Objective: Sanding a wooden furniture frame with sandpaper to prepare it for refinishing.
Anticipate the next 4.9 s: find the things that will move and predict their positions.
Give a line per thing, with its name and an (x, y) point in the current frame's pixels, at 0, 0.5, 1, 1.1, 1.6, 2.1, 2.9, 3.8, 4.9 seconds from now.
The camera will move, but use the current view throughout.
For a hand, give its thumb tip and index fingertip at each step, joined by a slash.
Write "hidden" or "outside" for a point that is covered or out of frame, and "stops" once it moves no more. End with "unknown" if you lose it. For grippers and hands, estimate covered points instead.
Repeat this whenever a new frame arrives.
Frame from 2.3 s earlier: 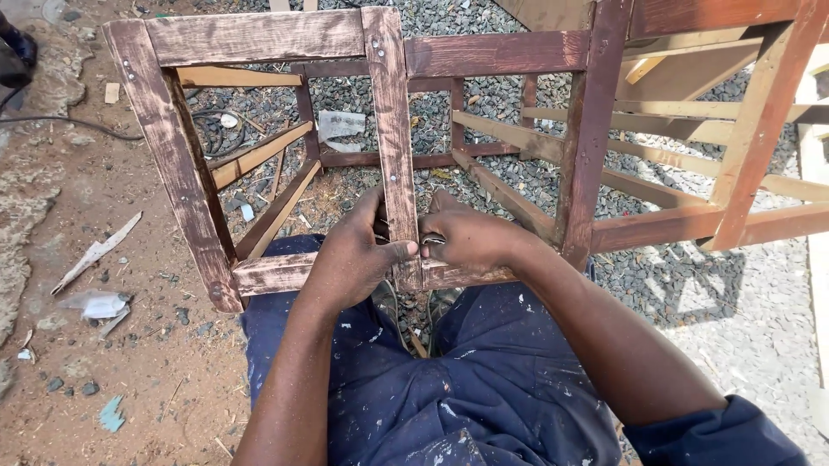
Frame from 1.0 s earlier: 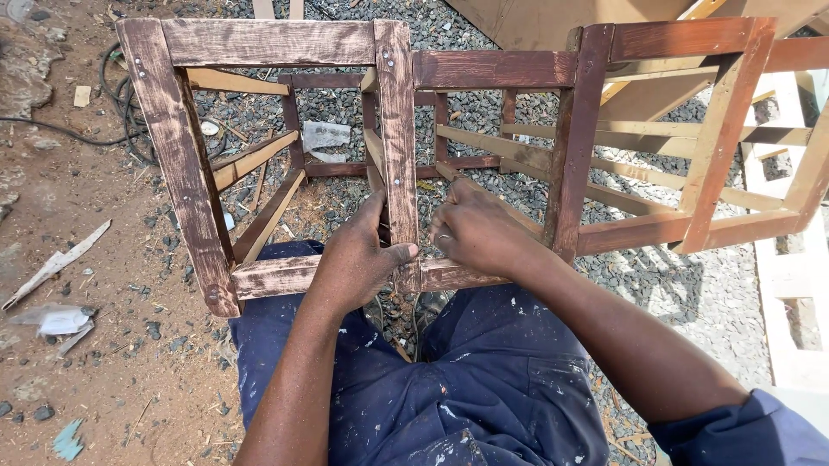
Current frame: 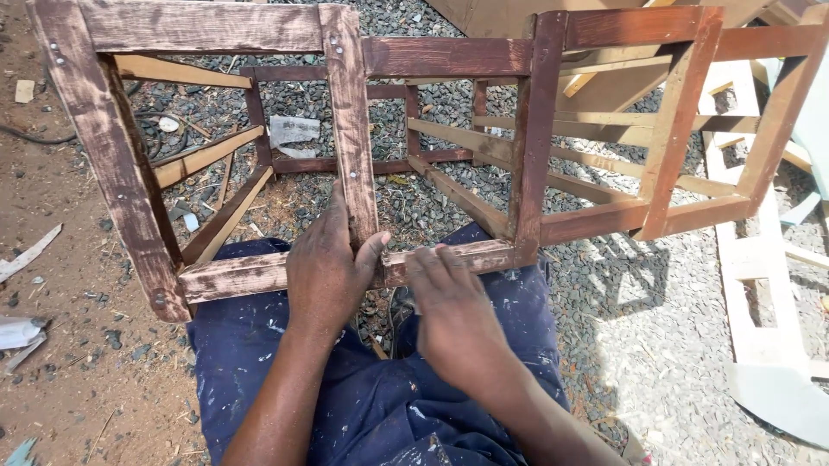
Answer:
reddish-brown wooden furniture frame: (352, 153) (355, 150) (351, 151) (353, 150) (350, 152) (369, 151) (380, 156) stops
gray-brown sandpaper piece: hidden hidden hidden hidden hidden (457, 321) (413, 299) (409, 289) (412, 296)
left hand: (383, 236)/(330, 185) (382, 240)/(334, 194) (357, 255)/(352, 222) (356, 255)/(351, 227) (349, 264)/(348, 241) (396, 265)/(396, 273) (375, 265)/(389, 266) stops
right hand: (431, 310)/(413, 257) (495, 299)/(478, 245) (425, 317)/(396, 259) (426, 323)/(402, 262) (429, 322)/(425, 256) (458, 310)/(457, 270) (395, 273)/(418, 259) (397, 253)/(425, 249) (400, 264)/(423, 261)

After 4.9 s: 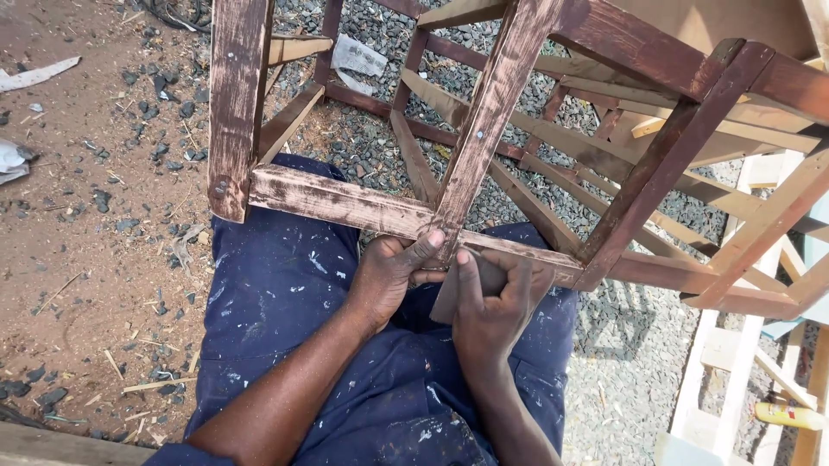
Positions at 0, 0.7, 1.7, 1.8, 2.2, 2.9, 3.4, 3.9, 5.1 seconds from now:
gray-brown sandpaper piece: (464, 285) (463, 279) (461, 286) (461, 275) (461, 277) (462, 284) (467, 272) (488, 281) (560, 306)
left hand: (437, 241)/(439, 250) (435, 240)/(433, 248) (436, 236)/(436, 238) (440, 241)/(438, 241) (439, 242)/(438, 240) (445, 240)/(445, 239) (445, 239)/(445, 238) (455, 251)/(446, 236) (460, 247)/(452, 248)
right hand: (464, 248)/(487, 254) (468, 244)/(490, 248) (463, 252)/(486, 260) (464, 237)/(488, 245) (464, 238)/(489, 246) (460, 250)/(482, 260) (471, 231)/(493, 239) (484, 248)/(516, 249) (559, 278)/(594, 281)

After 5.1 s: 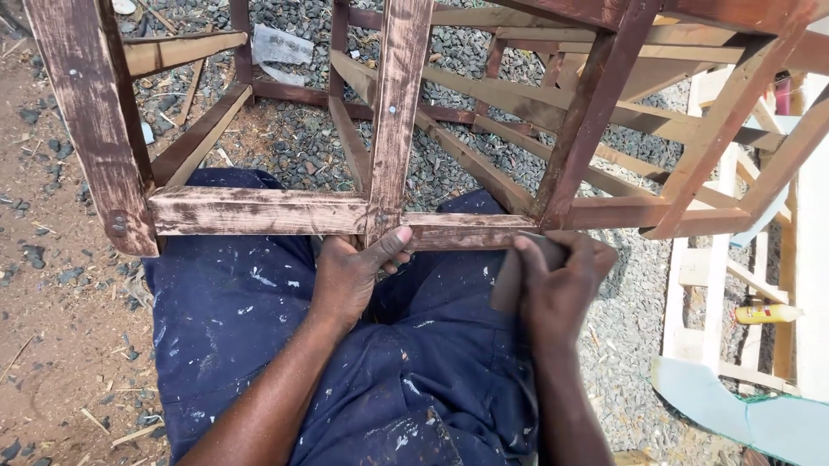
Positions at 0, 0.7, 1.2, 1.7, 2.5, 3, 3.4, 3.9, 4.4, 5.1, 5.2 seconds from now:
reddish-brown wooden furniture frame: (394, 106) (388, 105) (392, 104) (392, 102) (393, 102) (390, 103) (386, 102) (390, 106) (390, 106) (368, 111) (370, 110)
gray-brown sandpaper piece: (518, 272) (474, 268) (438, 266) (430, 271) (437, 273) (416, 264) (427, 278) (461, 262) (490, 285) (532, 297) (535, 297)
left hand: (403, 235)/(397, 238) (383, 217)/(392, 227) (390, 217)/(388, 245) (394, 215)/(386, 253) (397, 251)/(387, 249) (380, 231)/(391, 240) (383, 238)/(375, 232) (390, 282)/(355, 240) (392, 270)/(390, 249) (513, 235)/(508, 237) (517, 235)/(511, 234)
right hand: (511, 245)/(547, 240) (475, 230)/(504, 231) (426, 236)/(455, 233) (422, 239)/(452, 236) (423, 244)/(455, 241) (406, 229)/(439, 228) (416, 248)/(446, 242) (465, 234)/(490, 229) (516, 266)/(531, 240) (556, 263)/(552, 251) (558, 262)/(554, 252)

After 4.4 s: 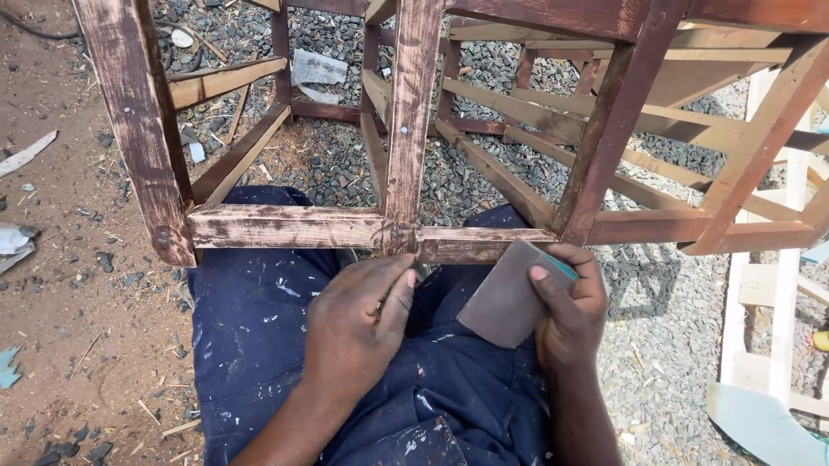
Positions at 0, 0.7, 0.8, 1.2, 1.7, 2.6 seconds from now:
reddish-brown wooden furniture frame: (407, 126) (390, 127) stops
gray-brown sandpaper piece: (512, 295) (558, 307) (560, 307) (558, 301) (564, 303) (565, 303)
left hand: (410, 280)/(408, 260) (536, 245)/(532, 247) (540, 245)/(535, 243) (531, 244)/(550, 240) (487, 278)/(471, 243) (539, 250)/(539, 241)
right hand: (538, 276)/(554, 250) (583, 273)/(579, 261) stops

